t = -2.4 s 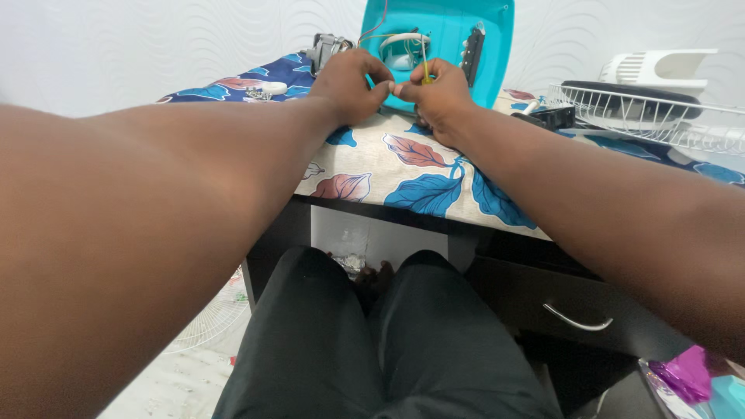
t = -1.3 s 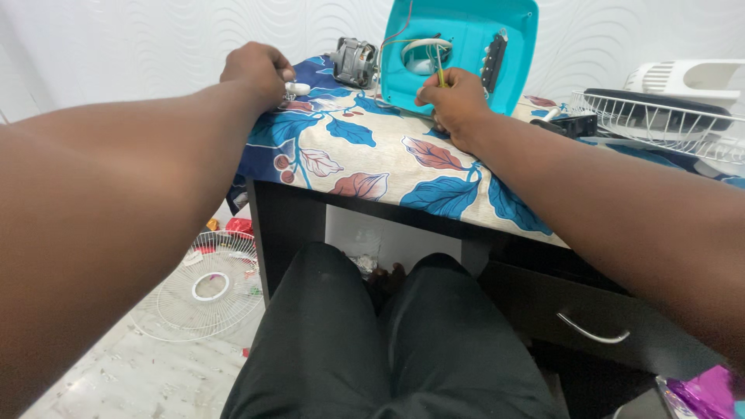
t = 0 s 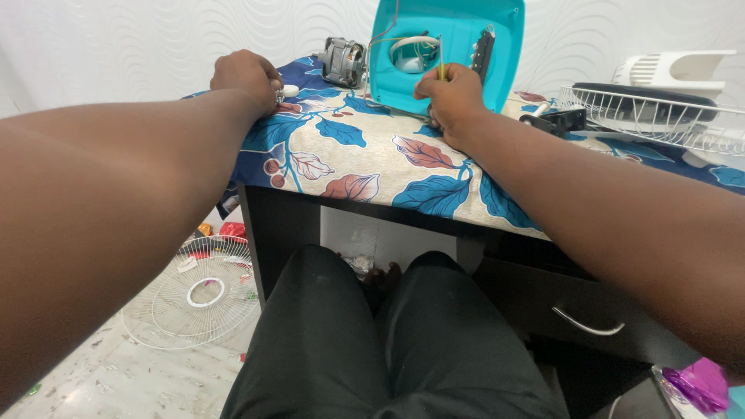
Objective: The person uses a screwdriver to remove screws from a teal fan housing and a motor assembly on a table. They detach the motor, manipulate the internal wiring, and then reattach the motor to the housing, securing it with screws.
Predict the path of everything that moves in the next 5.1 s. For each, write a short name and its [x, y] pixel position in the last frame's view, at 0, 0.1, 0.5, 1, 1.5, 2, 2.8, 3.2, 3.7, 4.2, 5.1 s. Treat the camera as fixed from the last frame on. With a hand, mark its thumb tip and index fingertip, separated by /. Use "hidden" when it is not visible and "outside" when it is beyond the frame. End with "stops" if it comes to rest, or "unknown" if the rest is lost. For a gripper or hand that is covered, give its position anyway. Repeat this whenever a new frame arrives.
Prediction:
yellow-handled screwdriver: [442, 68] [449, 65] [477, 68] [507, 68] [507, 72] [504, 80] [517, 77] [542, 76] [563, 90] [556, 89] [475, 80]
black push-button switch strip: [483, 56] [483, 56] [483, 56] [483, 56] [483, 56] [481, 59] [491, 68] [514, 61] [538, 81] hidden hidden
left hand: [275, 89]/[278, 84] [276, 90]/[279, 84] [273, 87]/[278, 81] [326, 38]/[314, 35] [451, 98]/[450, 81] [452, 117]/[462, 74] [462, 113]/[482, 72] [465, 116]/[485, 73] [445, 99]/[455, 81] [437, 89]/[442, 80] [382, 75]/[378, 37]
right hand: [418, 89]/[425, 81] [425, 88]/[430, 82] [457, 85]/[466, 85] [480, 79]/[494, 77] [488, 83]/[481, 86] [474, 91]/[476, 80] [494, 77]/[487, 86] [506, 69]/[509, 80] [530, 78]/[524, 100] [525, 97]/[525, 98] [466, 99]/[466, 81]

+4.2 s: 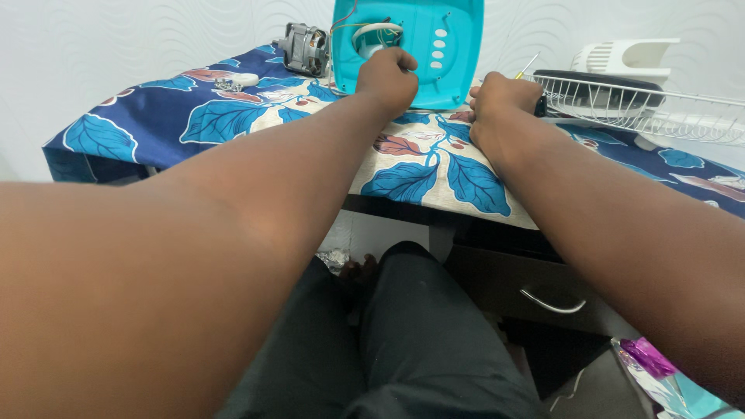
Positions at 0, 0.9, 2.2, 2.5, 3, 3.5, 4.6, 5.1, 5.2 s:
yellow-handled screwdriver: [520, 74] [444, 66] [437, 64] [435, 66] [428, 65] [420, 66] [456, 63] [499, 52] [507, 52]
teal fan housing: [407, 41] [407, 41] [420, 42] [420, 45] [416, 42] [447, 41] [454, 45] [458, 43] [461, 42]
white fan cable with wires: [376, 27] [374, 26] [390, 37] [389, 38] [386, 32] [396, 74] [405, 56] [431, 25] [442, 24]
left hand: [407, 75]/[412, 66] [350, 61]/[345, 21] [365, 57]/[338, 33] [367, 47]/[352, 48] [364, 48]/[338, 45] [382, 64]/[383, 55] [338, 68]/[339, 63] [351, 69]/[325, 67] [353, 68]/[324, 65]
right hand: [491, 82]/[492, 83] [435, 85]/[435, 67] [431, 85]/[431, 56] [426, 86]/[426, 55] [419, 85]/[421, 62] [397, 78]/[409, 64] [433, 70]/[451, 68] [484, 52]/[488, 59] [493, 50]/[493, 59]

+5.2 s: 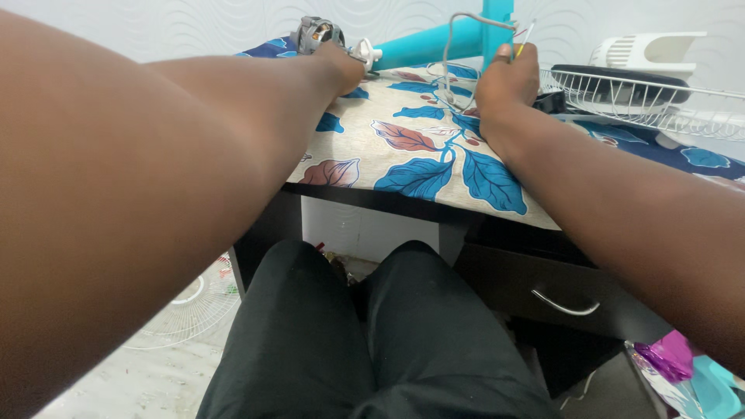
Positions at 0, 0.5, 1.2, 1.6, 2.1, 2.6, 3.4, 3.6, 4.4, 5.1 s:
yellow-handled screwdriver: [521, 48] [531, 50] [522, 42] [514, 41] [451, 59] [416, 75] [426, 82] [425, 74] [445, 62] [427, 68]
teal fan housing: [475, 37] [469, 36] [461, 31] [456, 27] [436, 28] [440, 30] [408, 22] [414, 24] [409, 28] [420, 28]
white fan cable with wires: [455, 20] [473, 20] [466, 32] [488, 29] [415, 27] stops
left hand: [363, 65]/[334, 62] [379, 70]/[346, 52] [379, 85]/[353, 50] [401, 55]/[363, 36] [382, 29]/[363, 64] [387, 45]/[370, 67] [414, 83]/[380, 35] [413, 89]/[383, 40] [371, 30]/[356, 31] [403, 68]/[372, 41]
right hand: [507, 46]/[507, 55] [524, 45]/[517, 55] [508, 43]/[508, 45] [505, 24]/[505, 30] [431, 60]/[441, 60] [426, 75]/[432, 75] [409, 88]/[416, 46] [411, 85]/[419, 52] [432, 78]/[428, 70] [415, 87]/[418, 51]

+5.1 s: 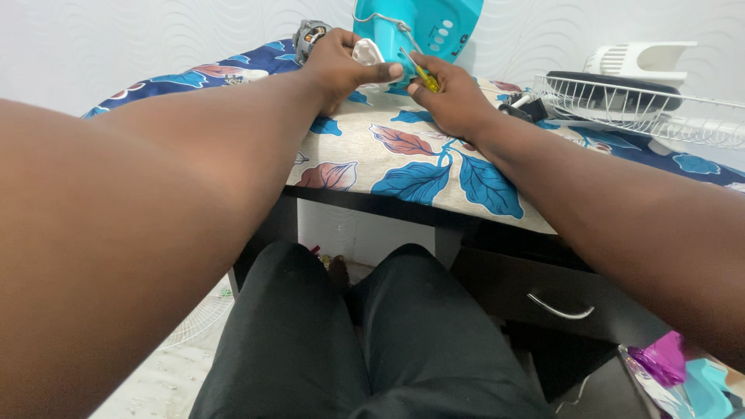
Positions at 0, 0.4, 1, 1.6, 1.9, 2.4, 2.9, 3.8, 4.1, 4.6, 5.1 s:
yellow-handled screwdriver: [421, 72] [417, 78] [420, 74] [415, 78] [413, 78] [410, 79] [413, 84] [409, 84] [411, 88] stops
teal fan housing: [414, 33] [420, 32] [425, 30] [443, 33] stops
left hand: [398, 72]/[367, 45] [404, 84]/[362, 56] [394, 82]/[364, 34] [388, 105]/[369, 54] [388, 106]/[372, 65] [374, 101]/[361, 62] [382, 101]/[368, 66] [382, 95]/[362, 59] [384, 97]/[355, 72] [386, 101]/[350, 62] [382, 104]/[351, 71]
right hand: [410, 91]/[412, 55] [407, 95]/[409, 55] [415, 85]/[429, 72] [425, 90]/[429, 76] [422, 85]/[421, 76] [421, 80]/[418, 79] [425, 77]/[428, 87] [421, 84]/[424, 86] [418, 79]/[422, 98] [411, 86]/[416, 112] [408, 92]/[422, 97]

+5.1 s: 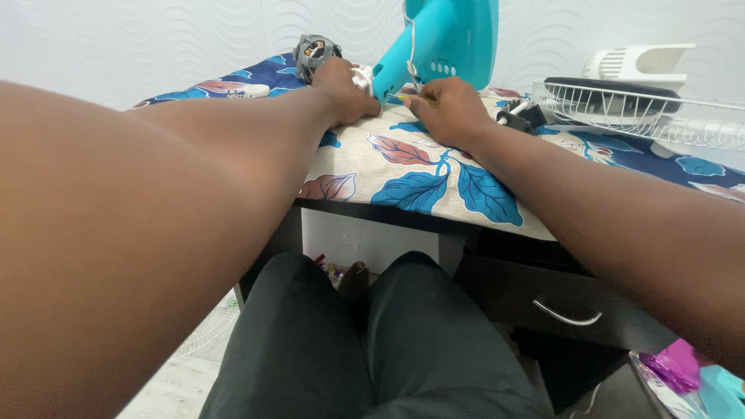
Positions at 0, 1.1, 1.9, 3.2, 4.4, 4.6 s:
yellow-handled screwdriver: [405, 100] [420, 84] [408, 88] [412, 86] stops
left hand: [380, 112]/[350, 80] [381, 93]/[365, 84] [383, 94]/[362, 89] [379, 91]/[370, 85] stops
right hand: [406, 100]/[420, 105] [411, 90]/[422, 83] [415, 82]/[424, 91] [410, 82]/[420, 86] [408, 89]/[421, 78] [408, 91]/[419, 77]

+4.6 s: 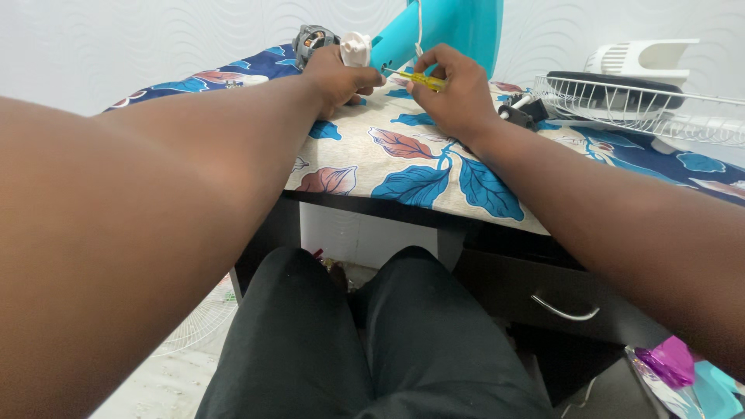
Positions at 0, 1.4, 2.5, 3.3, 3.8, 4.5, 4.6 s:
left hand: [382, 81]/[373, 72] [383, 83]/[375, 76] [384, 82]/[375, 76] [384, 83]/[373, 78] [383, 82]/[374, 76] [386, 91]/[370, 87] [387, 93]/[370, 86]

